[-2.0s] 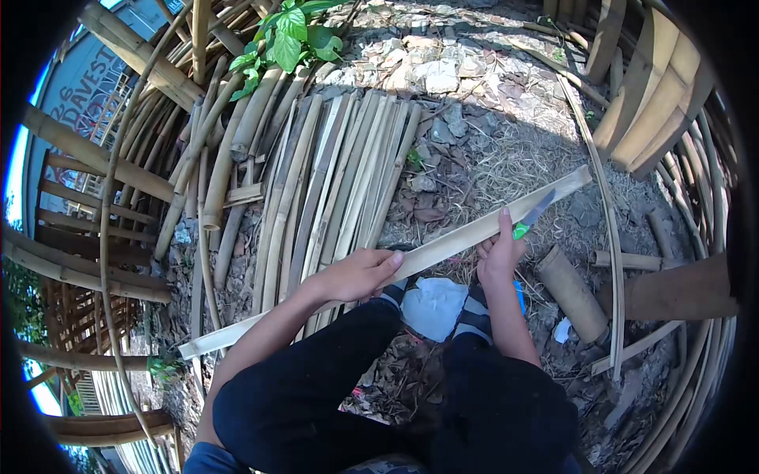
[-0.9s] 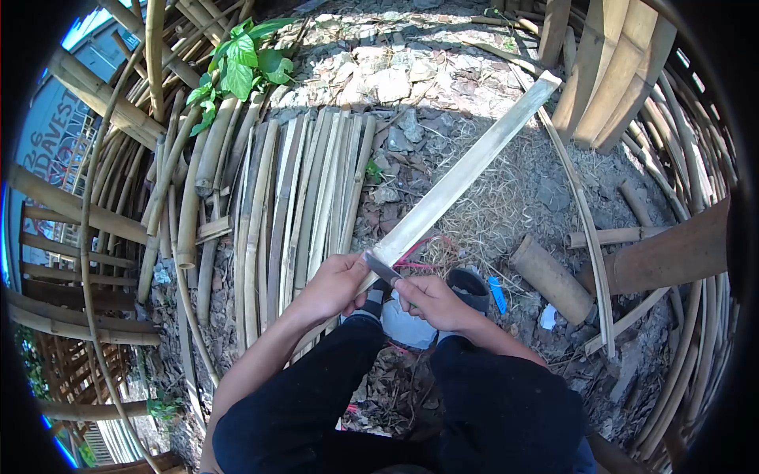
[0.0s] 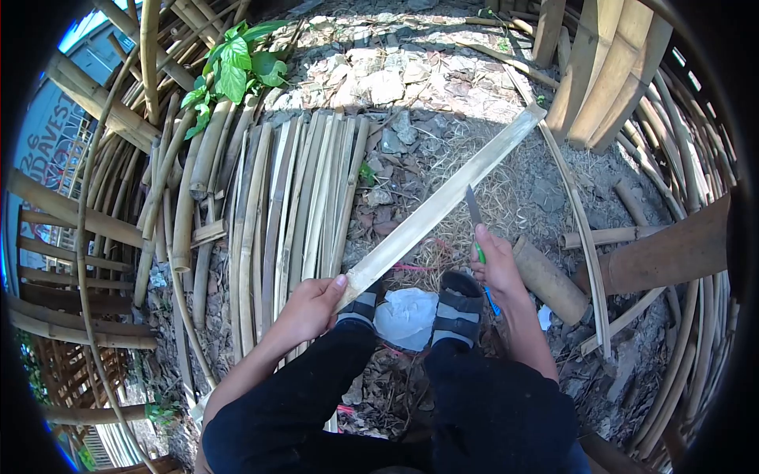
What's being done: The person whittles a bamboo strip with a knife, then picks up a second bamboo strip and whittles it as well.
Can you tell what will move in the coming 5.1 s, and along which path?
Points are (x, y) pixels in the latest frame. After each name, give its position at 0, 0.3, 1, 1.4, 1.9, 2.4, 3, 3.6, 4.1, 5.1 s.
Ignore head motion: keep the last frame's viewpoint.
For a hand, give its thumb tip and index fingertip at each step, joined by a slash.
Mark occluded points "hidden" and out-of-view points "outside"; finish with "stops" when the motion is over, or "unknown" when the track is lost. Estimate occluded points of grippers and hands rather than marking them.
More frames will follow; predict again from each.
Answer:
long flat pale bamboo strip: (407, 235) (409, 233) (420, 236) (413, 233) (418, 240) (414, 237) (423, 227) (421, 233) (415, 223) (412, 222)
knife with green handle: (478, 230) (389, 297) (396, 286) (391, 299) (398, 297) (464, 235) (401, 287) (418, 281) (471, 231) (421, 255)
left hand: (343, 275)/(343, 307) (356, 272)/(358, 296) (360, 276)/(355, 303) (349, 278)/(350, 302) (353, 280)/(354, 312) (348, 282)/(350, 314) (375, 291)/(370, 300) (373, 293)/(357, 305) (364, 292)/(346, 308) (367, 290)/(347, 306)
right hand: (478, 226)/(471, 258) (387, 298)/(394, 320) (398, 285)/(404, 310) (396, 291)/(403, 318) (401, 294)/(409, 316) (465, 238)/(457, 264) (394, 293)/(412, 303) (409, 287)/(431, 295) (469, 232)/(472, 257) (405, 265)/(430, 265)

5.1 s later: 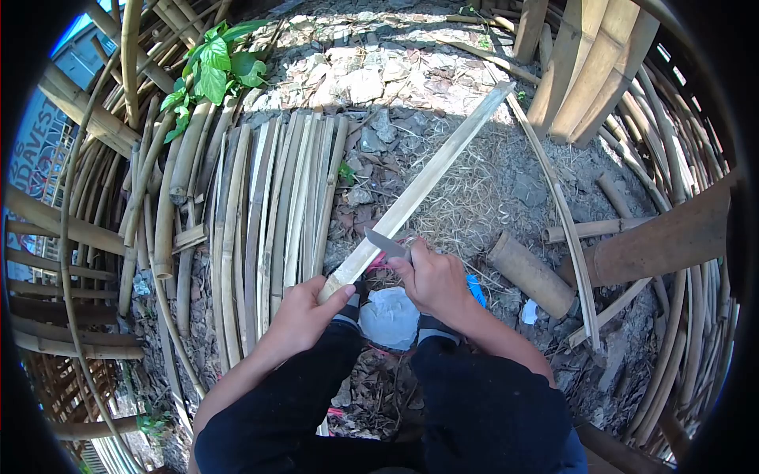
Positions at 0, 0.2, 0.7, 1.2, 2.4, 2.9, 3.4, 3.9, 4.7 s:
long flat pale bamboo strip: (393, 220) (394, 220) (379, 215) (388, 213) (401, 187) (405, 186) (406, 202) (412, 217) (410, 208)
knife with green handle: (403, 254) (390, 275) (478, 251) (551, 249) (554, 258) (557, 248) (444, 241) (383, 278) (419, 247)
left hand: (349, 291)/(329, 308) (350, 290)/(331, 306) (339, 283)/(331, 299) (345, 282)/(337, 298) (334, 280)/(326, 299) (345, 281)/(335, 302) (353, 284)/(337, 302) (357, 293)/(344, 306) (350, 294)/(337, 307)
right hand: (387, 264)/(412, 263) (376, 288)/(401, 271) (470, 257)/(466, 261) (564, 240)/(560, 240) (560, 255)/(563, 268) (569, 243)/(552, 237) (449, 223)/(428, 246) (378, 281)/(381, 299) (415, 245)/(415, 267)

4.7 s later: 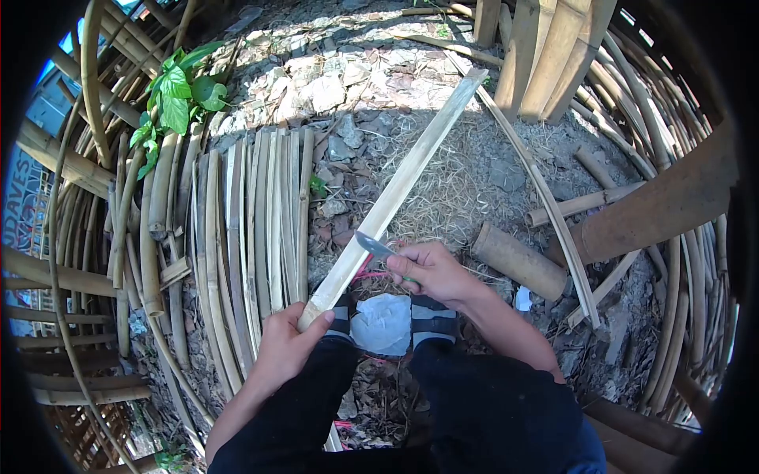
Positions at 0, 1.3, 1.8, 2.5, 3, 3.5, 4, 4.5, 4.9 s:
long flat pale bamboo strip: (378, 218) (381, 221) (363, 221) (361, 224) (387, 229) (379, 230) (388, 226) (391, 227) (384, 227)
knife with green handle: (393, 257) (396, 255) (476, 205) (448, 252) (388, 266) (413, 238) (413, 250) (406, 261) (429, 228)
left hand: (330, 314)/(320, 328) (325, 322)/(315, 337) (317, 318)/(307, 335) (321, 314)/(310, 334) (332, 323)/(319, 334) (327, 325)/(305, 338) stops
right hand: (388, 255)/(391, 278) (392, 255)/(398, 276) (483, 182)/(463, 201) (455, 230)/(433, 251) (385, 268)/(397, 269) (399, 243)/(425, 248) (396, 255)/(425, 255) (389, 262)/(424, 262) (410, 234)/(441, 237)

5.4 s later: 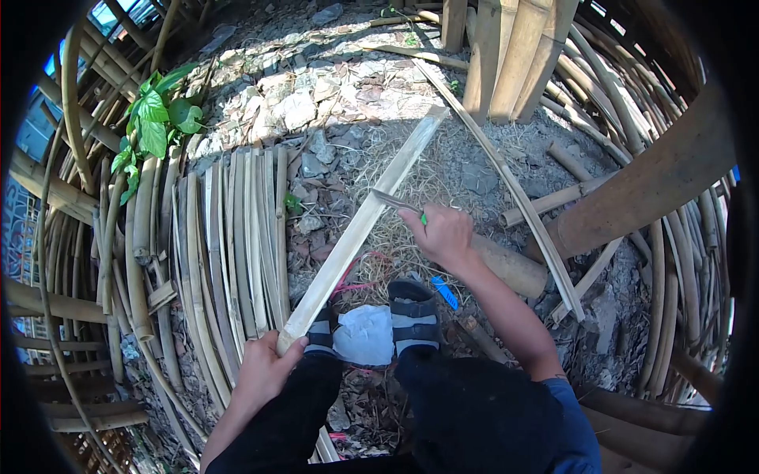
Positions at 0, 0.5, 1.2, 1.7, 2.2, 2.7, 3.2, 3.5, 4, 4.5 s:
long flat pale bamboo strip: (349, 245) (358, 251) (353, 253) (351, 249) (345, 241) (346, 244) (338, 261) (326, 263) (331, 261) (326, 271)
knife with green handle: (415, 212) (446, 183) (451, 152) (429, 186) (478, 157) (356, 291) (331, 322) (367, 257) (328, 327) (384, 239)
right hand: (401, 216)/(429, 226) (434, 183)/(458, 196) (450, 149)/(463, 170) (424, 184)/(444, 195) (479, 155)/(487, 175) (356, 290)/(371, 306) (330, 322)/(349, 338) (365, 259)/(372, 282) (326, 329)/(344, 338) (383, 240)/(391, 264)

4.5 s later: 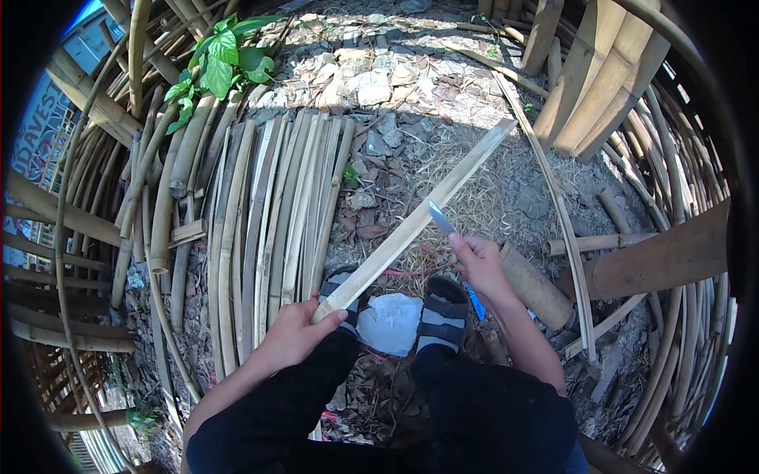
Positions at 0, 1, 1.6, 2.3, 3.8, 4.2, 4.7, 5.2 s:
long flat pale bamboo strip: (390, 249) (398, 244) (399, 243) (409, 249) (397, 239) (404, 240) (405, 232) (413, 229)
knife with green handle: (452, 233) (397, 289) (405, 273) (379, 308) (453, 232) (397, 291) (421, 261) (513, 197)
left hand: (345, 313)/(326, 327) (350, 310)/(324, 315) (350, 312)/(322, 317) (349, 316)/(331, 314) (345, 311)/(318, 318) (354, 312)/(342, 318) (349, 308)/(342, 317) (345, 315)/(329, 335)
right hand: (452, 234)/(451, 260) (395, 293)/(407, 307) (407, 270)/(417, 290) (377, 309)/(388, 329) (449, 234)/(447, 261) (397, 292)/(404, 306) (421, 263)/(424, 282) (514, 195)/(511, 222)

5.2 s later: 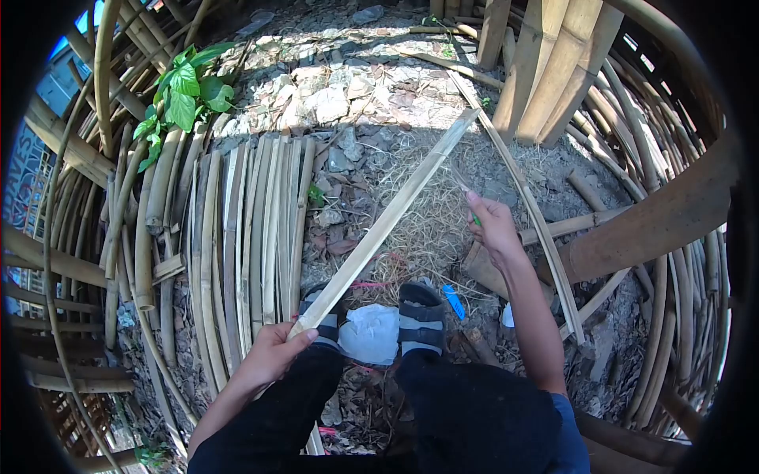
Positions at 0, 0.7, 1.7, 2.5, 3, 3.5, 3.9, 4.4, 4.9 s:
long flat pale bamboo strip: (370, 242) (371, 245) (381, 249) (384, 252) (378, 253) (383, 253) stops
knife with green handle: (468, 196) (384, 279) (395, 274) (393, 283) (400, 271) (423, 246) (426, 245) (425, 246) (503, 193)
right hand: (469, 193)/(470, 220) (384, 283)/(390, 294) (394, 280)/(404, 299) (393, 286)/(405, 306) (400, 275)/(410, 297) (420, 252)/(435, 274) (427, 241)/(437, 264) (422, 248)/(428, 269) (502, 180)/(501, 203)

